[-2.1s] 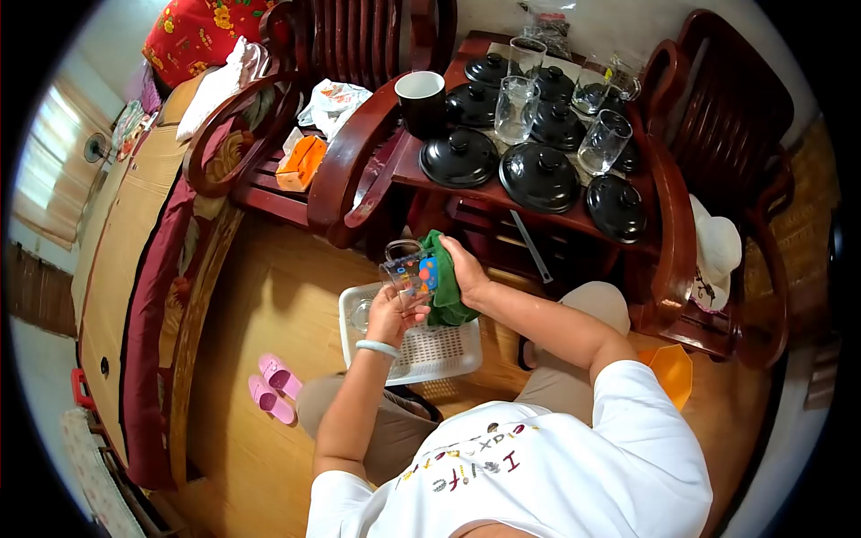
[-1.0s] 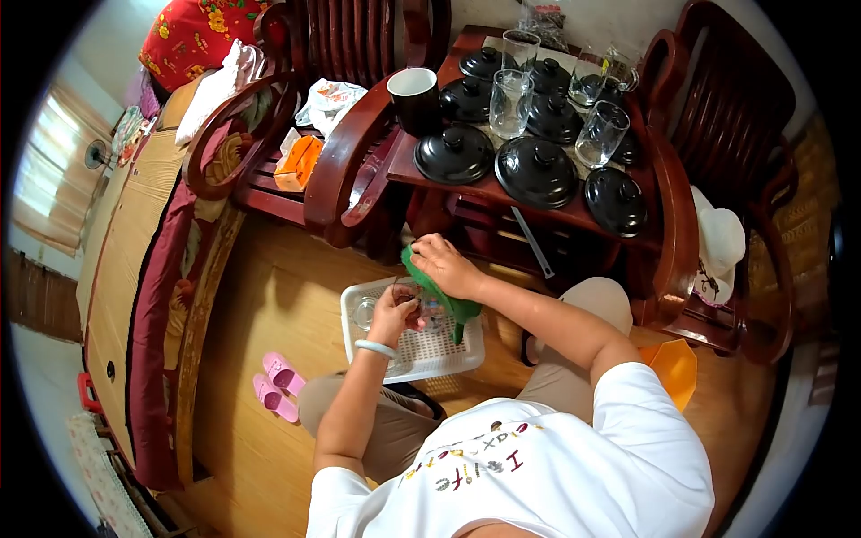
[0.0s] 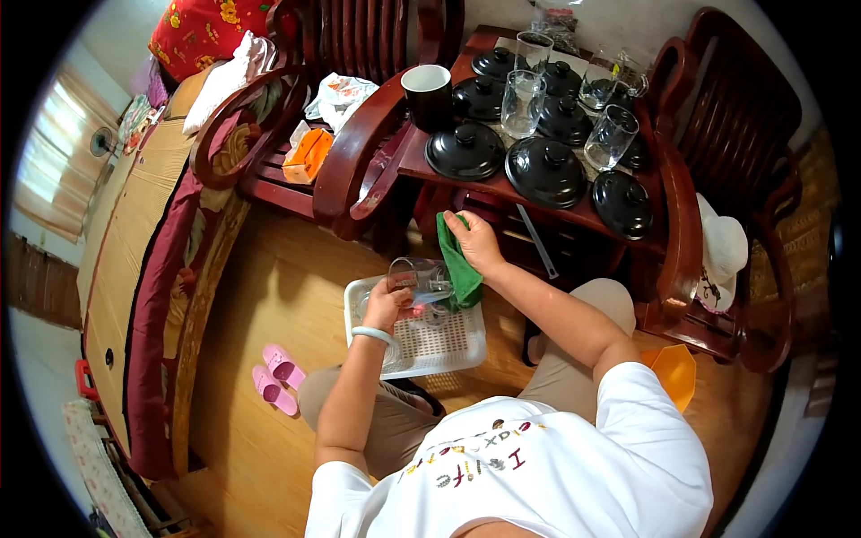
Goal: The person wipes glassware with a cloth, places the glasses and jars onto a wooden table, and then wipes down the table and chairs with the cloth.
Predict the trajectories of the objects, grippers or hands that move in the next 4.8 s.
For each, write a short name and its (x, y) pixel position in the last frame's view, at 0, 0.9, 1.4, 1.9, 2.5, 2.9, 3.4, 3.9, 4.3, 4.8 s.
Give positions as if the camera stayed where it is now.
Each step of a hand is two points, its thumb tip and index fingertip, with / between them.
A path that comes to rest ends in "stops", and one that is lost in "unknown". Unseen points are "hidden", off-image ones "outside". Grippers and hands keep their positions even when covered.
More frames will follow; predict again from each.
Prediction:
glass mug with colorful print: (422, 284) (433, 297) (414, 271) (422, 297) (421, 260) (414, 253) (403, 264) stops
green cloth: (459, 264) (457, 291) (452, 290) (454, 298) (437, 300) (446, 293) (437, 287) (432, 292) (433, 304) (432, 304)
left hand: (409, 291)/(410, 276) (413, 285)/(417, 279) (393, 267)/(395, 262) (403, 279)/(408, 273) (400, 267)/(400, 261) (392, 263)/(389, 250) (392, 277)/(390, 267) (410, 285)/(404, 276) stops
right hand: (444, 216)/(444, 228) (426, 258)/(415, 275) (440, 240)/(424, 252) (421, 259)/(419, 266) (453, 235)/(422, 248) (449, 238)/(427, 255) (435, 247)/(412, 261) (416, 266)/(421, 259) (413, 274)/(407, 264) (416, 279)/(406, 264)

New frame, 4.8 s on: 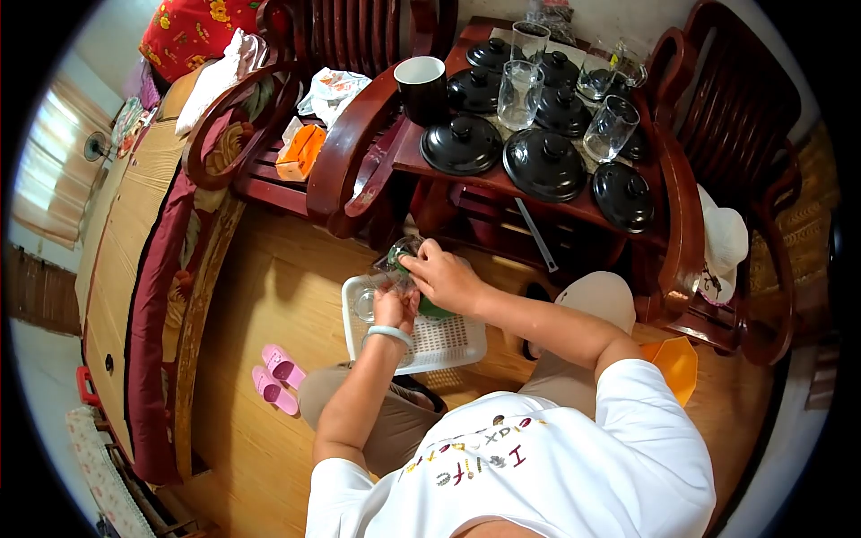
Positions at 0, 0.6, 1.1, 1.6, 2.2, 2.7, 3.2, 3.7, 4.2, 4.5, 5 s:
glass mug with colorful print: (398, 264) (402, 256) (400, 254) (404, 274) (425, 303) (420, 271) (422, 273) (412, 275) (427, 281) (474, 183) outside
green cloth: (430, 301) (410, 293) (408, 285) (447, 278) (467, 312) (442, 305) (449, 306) (434, 313) (437, 324) (430, 319) (440, 313)
left hand: (402, 284)/(397, 272) (398, 283)/(391, 271) (388, 276)/(380, 267) (380, 269)/(375, 255) (408, 286)/(414, 277) (409, 268)/(411, 263) (414, 267)/(420, 267) (406, 272)/(406, 270) (403, 268)/(414, 280) (385, 261)/(414, 280) (410, 265)/(426, 283)
right hand: (414, 276)/(403, 261) (409, 293)/(395, 275) (417, 290)/(405, 275) (432, 252)/(427, 236) (417, 263)/(416, 269) (447, 225)/(419, 247) (448, 231)/(437, 245) (426, 281)/(437, 275) (443, 293)/(461, 293) (528, 176)/(523, 200) outside/(635, 1)

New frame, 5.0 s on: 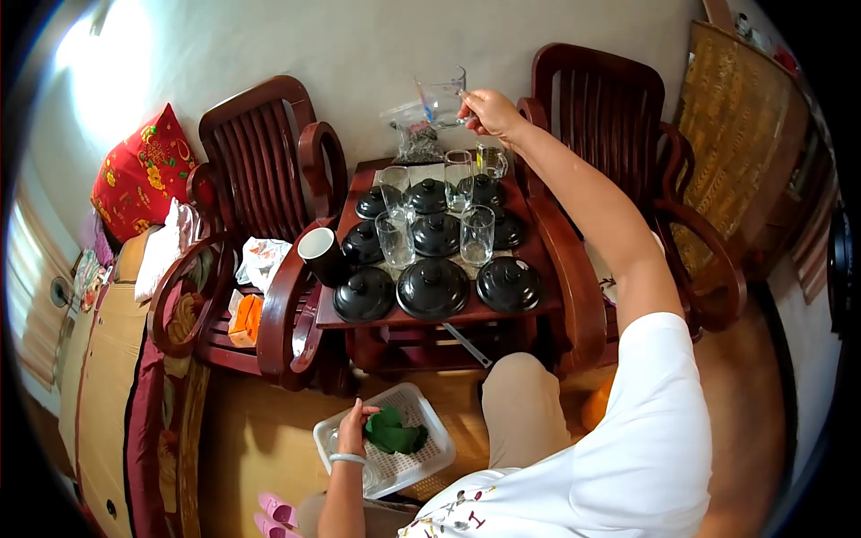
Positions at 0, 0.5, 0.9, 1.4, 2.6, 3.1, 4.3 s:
glass mug with colorful print: (441, 102) (451, 142) (448, 154) (450, 158) hidden hidden hidden
green cloth: (394, 432) (396, 420) (398, 415) (398, 415) (390, 430) (367, 438) (404, 410)
left hand: (356, 400)/(375, 411) (361, 396)/(379, 405) (363, 395)/(381, 404) (362, 397)/(381, 406) (365, 412)/(367, 405) (341, 428)/(340, 417) (381, 472)/(348, 463)
right hand: (461, 92)/(459, 112) (462, 130)/(460, 144) (456, 144)/(455, 158) (456, 152)/(455, 164) (408, 233)/(401, 239) (379, 439)/(377, 428) (396, 422)/(392, 418)

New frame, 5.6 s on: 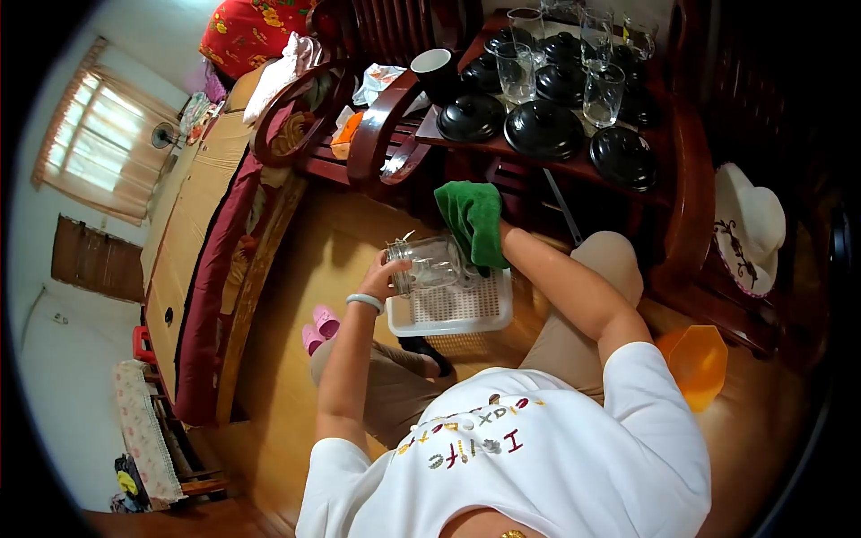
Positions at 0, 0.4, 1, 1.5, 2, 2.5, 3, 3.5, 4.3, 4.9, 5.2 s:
green cloth: (472, 221) (428, 248) (462, 238) (465, 238) (466, 234) (466, 234) (462, 237) (471, 240) (464, 236) (459, 227) (462, 229)
clear glass clip-top jar: (430, 265) (406, 253) (430, 249) (422, 241) (414, 227) (419, 232) (420, 236) (427, 246) (418, 239) (418, 236) (419, 228)
left hand: (407, 263)/(399, 252) (403, 240)/(413, 241) (423, 253)/(403, 233) (396, 242)/(396, 226) (411, 235)/(388, 218) (420, 252)/(393, 219) (421, 252)/(397, 218) (417, 266)/(400, 220) (412, 249)/(388, 215) (382, 231)/(410, 226) (383, 226)/(411, 225)
right hand: (456, 228)/(448, 215) (426, 258)/(414, 235) (444, 210)/(437, 222) (433, 224)/(422, 226) (441, 211)/(433, 219) (444, 209)/(433, 214) (456, 205)/(443, 211) (441, 225)/(433, 231) (438, 216)/(429, 220) (429, 213)/(416, 210) (438, 208)/(430, 205)

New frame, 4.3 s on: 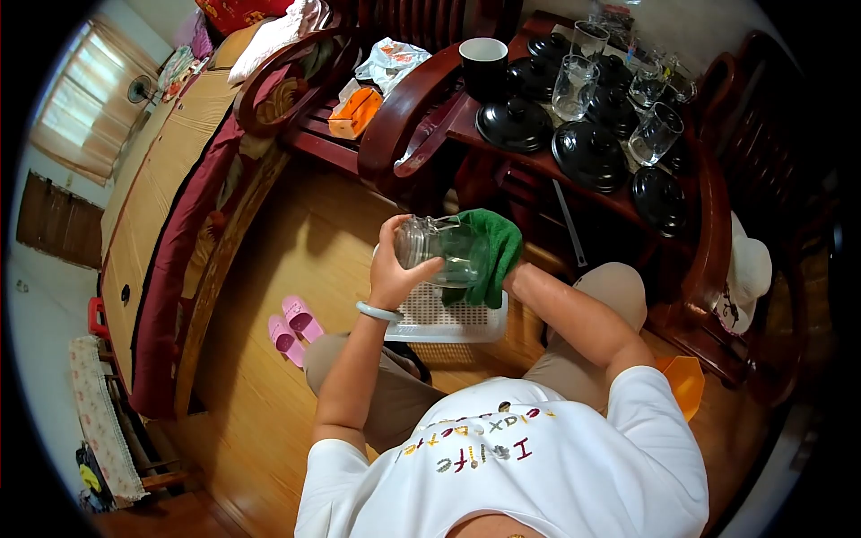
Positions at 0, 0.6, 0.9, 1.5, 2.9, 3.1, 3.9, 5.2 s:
green cloth: (490, 253) (494, 246) (489, 245) (479, 255) (448, 262) (447, 257) (475, 268) (475, 254)
clear glass clip-top jar: (440, 250) (443, 248) (439, 236) (431, 241) (415, 251) (412, 250) (432, 261) (433, 253)
left hand: (435, 262)/(408, 218) (400, 236)/(429, 232) (400, 230)/(426, 230) (436, 244)/(403, 226) (417, 234)/(429, 236) (410, 236)/(428, 234) (435, 278)/(413, 222) (442, 270)/(420, 230)
right hand: (464, 225)/(452, 229) (463, 225)/(447, 218) (465, 217)/(456, 212) (461, 235)/(454, 230) (434, 296)/(425, 265) (434, 284)/(420, 258) (461, 225)/(451, 246) (464, 231)/(459, 218)

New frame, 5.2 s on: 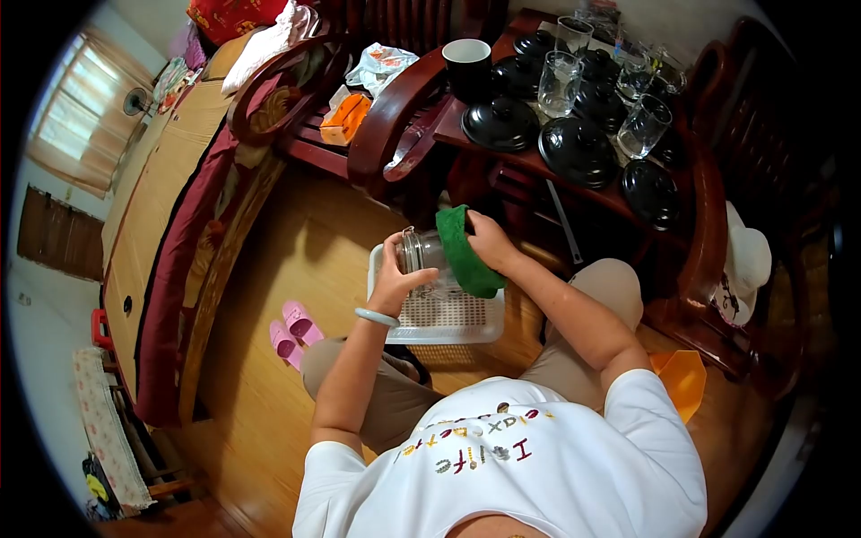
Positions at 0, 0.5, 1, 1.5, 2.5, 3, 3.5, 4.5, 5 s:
green cloth: (465, 254) (455, 270) (481, 271) (472, 252) (457, 249) (458, 260) (465, 237) (446, 253) (452, 263)
clear glass clip-top jar: (424, 256) (426, 263) (438, 272) (421, 241) (405, 238) (405, 245) (415, 242) (419, 255) (421, 262)
left hand: (433, 271)/(410, 233) (447, 289)/(423, 237) (445, 299)/(426, 240) (424, 261)/(387, 221) (411, 262)/(376, 215) (409, 264)/(377, 218) (403, 259)/(376, 217) (437, 279)/(412, 230) (434, 291)/(417, 235)
right hand: (454, 232)/(449, 220) (447, 249)/(446, 230) (450, 253)/(438, 251) (449, 224)/(431, 225) (450, 223)/(440, 226) (451, 233)/(442, 235) (455, 208)/(442, 216) (439, 250)/(433, 237) (438, 239)/(439, 246)

